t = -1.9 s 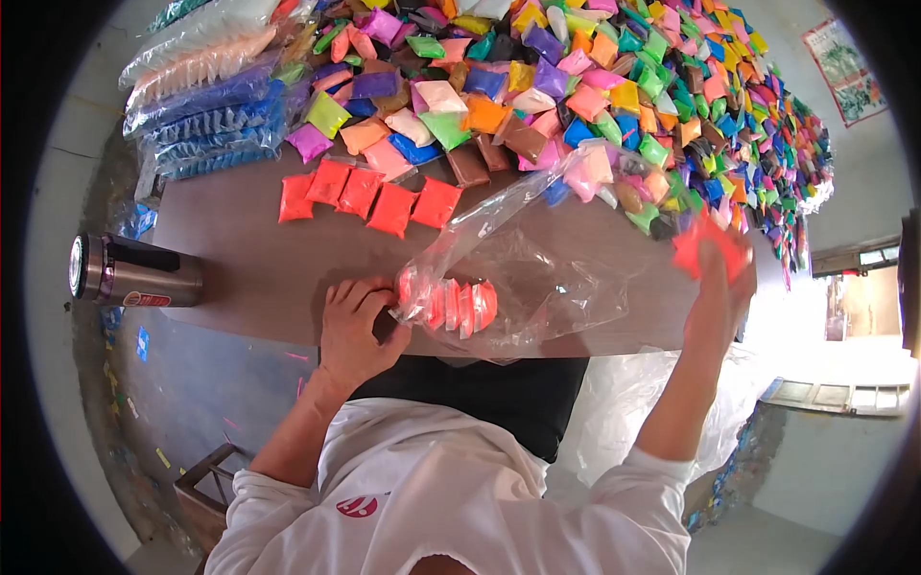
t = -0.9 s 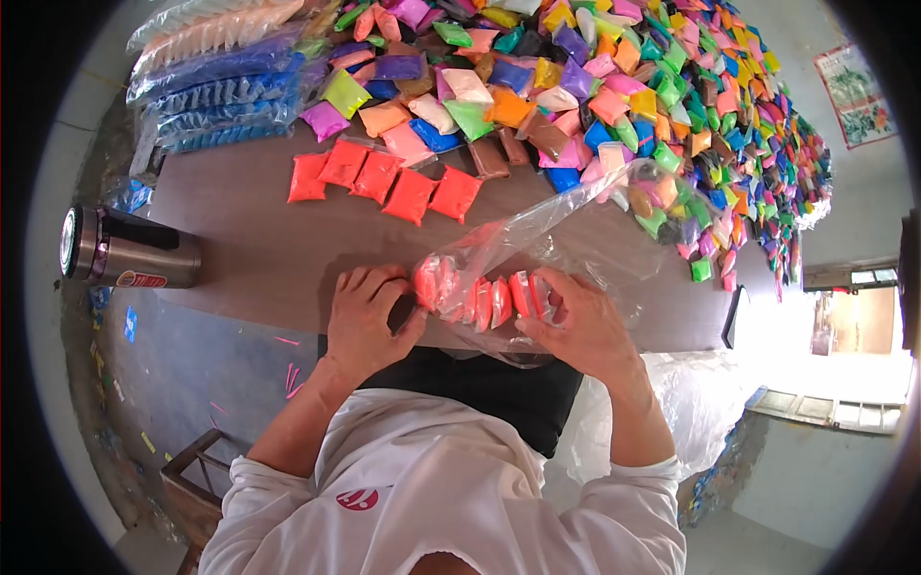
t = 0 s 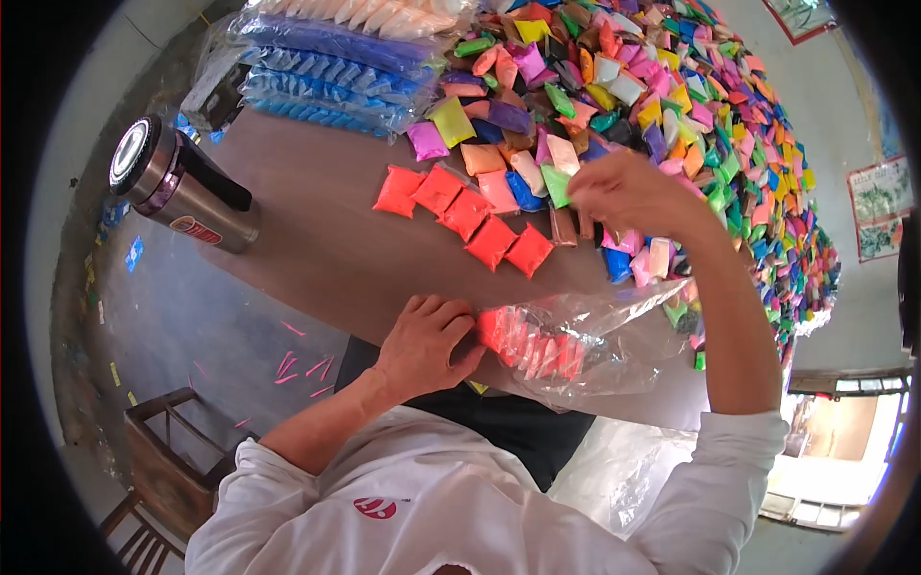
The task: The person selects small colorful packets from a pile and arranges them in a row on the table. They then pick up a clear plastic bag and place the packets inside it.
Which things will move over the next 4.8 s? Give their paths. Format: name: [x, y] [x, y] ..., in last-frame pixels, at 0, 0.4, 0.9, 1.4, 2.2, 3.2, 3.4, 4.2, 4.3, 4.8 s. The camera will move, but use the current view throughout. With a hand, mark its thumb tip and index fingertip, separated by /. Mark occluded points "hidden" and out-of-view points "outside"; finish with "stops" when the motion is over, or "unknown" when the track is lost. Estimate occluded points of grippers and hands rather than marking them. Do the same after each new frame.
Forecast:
clear plastic bag: [583, 342] [568, 343] [569, 344] [555, 346] [582, 329] [573, 330] [584, 346] [558, 350] [556, 349] [548, 350]
red packet: [530, 250] [527, 251] [526, 241] [497, 234] [618, 326] [591, 359] stops
red packet: [491, 241] [491, 241] [491, 241] [501, 257] [605, 334] [575, 357] stops
red packet: [465, 213] [465, 213] [465, 213] [465, 213] [465, 213] [465, 213] [465, 213] [463, 219] [465, 227] [433, 193]
red packet: [437, 188] [437, 188] [437, 188] [437, 188] [437, 188] [437, 188] [437, 188] [437, 188] [437, 188] [435, 213]
right hand: [578, 205]/[578, 210] [538, 250]/[556, 233] [531, 248]/[552, 229] [502, 245]/[511, 222] [618, 334]/[633, 319] [603, 368]/[611, 360] [696, 299]/[677, 293] [466, 229]/[486, 201] [473, 234]/[491, 208] [436, 206]/[453, 195]

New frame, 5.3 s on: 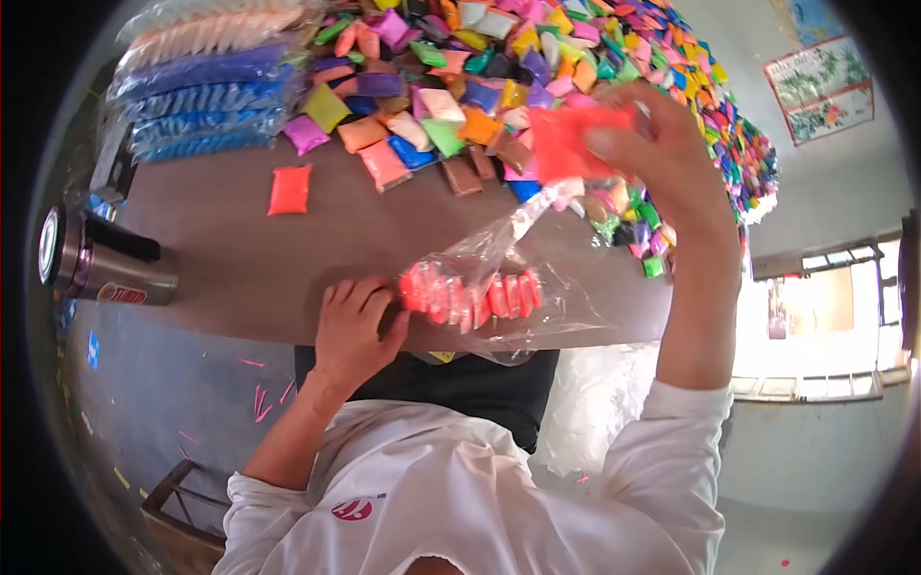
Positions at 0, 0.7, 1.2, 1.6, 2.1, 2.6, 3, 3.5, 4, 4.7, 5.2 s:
clear plastic bag: [497, 285] [503, 271] [504, 264] [505, 268] [507, 264] [503, 268] [501, 268] [493, 269] [501, 270] [509, 259] [490, 238]
red packet: [578, 139] [557, 278] [559, 276] [557, 273] hidden hidden hidden hidden hidden hidden hidden
red packet: [568, 157] [549, 282] [547, 284] [545, 283] hidden hidden hidden hidden hidden hidden hidden
left hand: [400, 316]/[392, 300] [398, 315]/[394, 293] [399, 315]/[393, 295] [400, 313]/[395, 296] [401, 312]/[395, 296] [401, 313]/[395, 287] [397, 315]/[394, 285] [400, 313]/[390, 296] [397, 315]/[394, 293] [402, 310]/[397, 296] [397, 327]/[389, 320]
right hand: [586, 140]/[593, 118] [559, 292]/[564, 259] [569, 286]/[569, 264] [596, 281]/[592, 274] [554, 286]/[560, 260] [547, 295]/[557, 273] [519, 295]/[541, 281] [480, 305]/[503, 295] [534, 280]/[544, 273] [527, 329]/[535, 306] [525, 251]/[529, 252]

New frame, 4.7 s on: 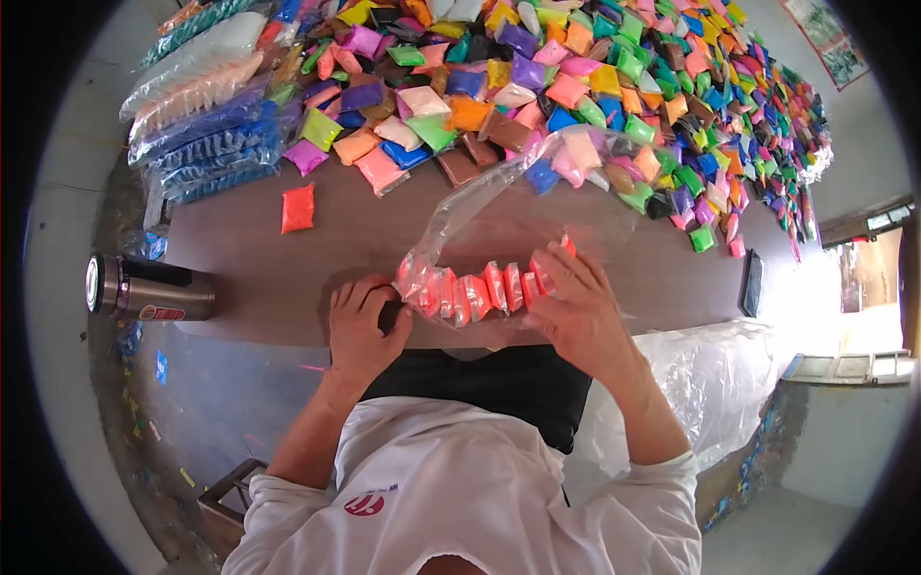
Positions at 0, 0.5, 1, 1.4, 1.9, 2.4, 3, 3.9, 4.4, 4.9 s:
clear plastic bag: [507, 247] [484, 227] [512, 231] [519, 222] [524, 227] [524, 231] [519, 233] [518, 234] stops
left hand: [403, 309]/[394, 296] [393, 327]/[385, 320] [481, 212]/[475, 207] [478, 213]/[456, 224] [479, 217]/[455, 228] [479, 219]/[457, 230] [478, 220]/[460, 228] [475, 219]/[454, 233] [473, 221]/[451, 236] [475, 225]/[452, 241]
right hand: [533, 322]/[538, 297] [523, 236]/[533, 236] [529, 217]/[533, 218] [587, 238]/[588, 225] [593, 227]/[592, 226] [598, 262]/[588, 257] [572, 259]/[562, 245] [573, 246]/[579, 254] [568, 241]/[572, 245] [576, 270]/[569, 264]

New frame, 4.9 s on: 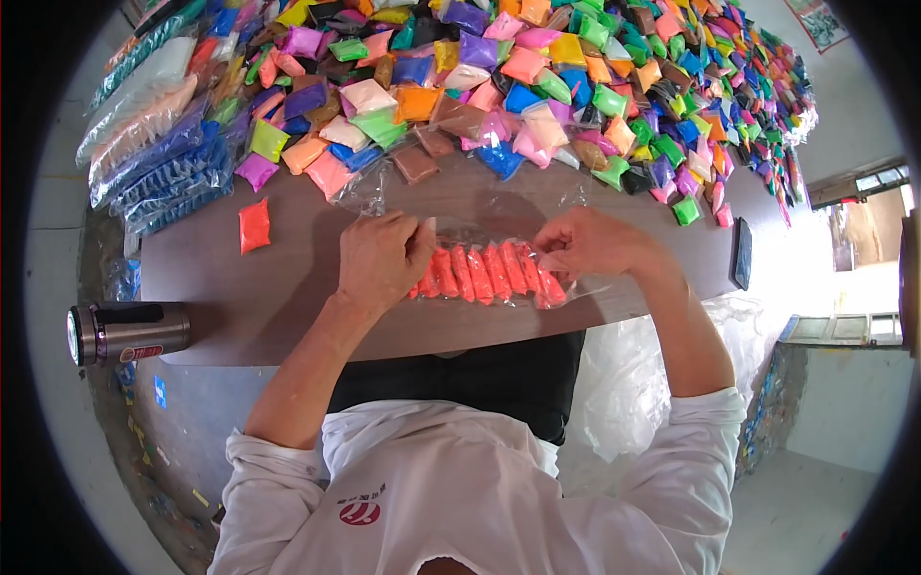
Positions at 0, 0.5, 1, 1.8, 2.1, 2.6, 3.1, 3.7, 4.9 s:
clear plastic bag: [482, 236] [479, 237] [479, 241] [483, 240] [478, 240] [478, 240] [469, 238] [465, 235] [458, 232]
left hand: [429, 225]/[407, 245] [425, 227]/[403, 246] [428, 230]/[405, 250] [429, 232]/[405, 253] [432, 234]/[406, 255] [429, 234]/[406, 254] [440, 246]/[414, 256] [434, 238]/[413, 249] [436, 237]/[413, 254]
right hand: [546, 262]/[539, 255] [529, 247]/[521, 234] [525, 305]/[497, 248] [562, 243]/[559, 228] [545, 265]/[548, 245] [555, 244]/[557, 248] [533, 228]/[536, 226] [455, 291]/[476, 253] [467, 276]/[497, 249]

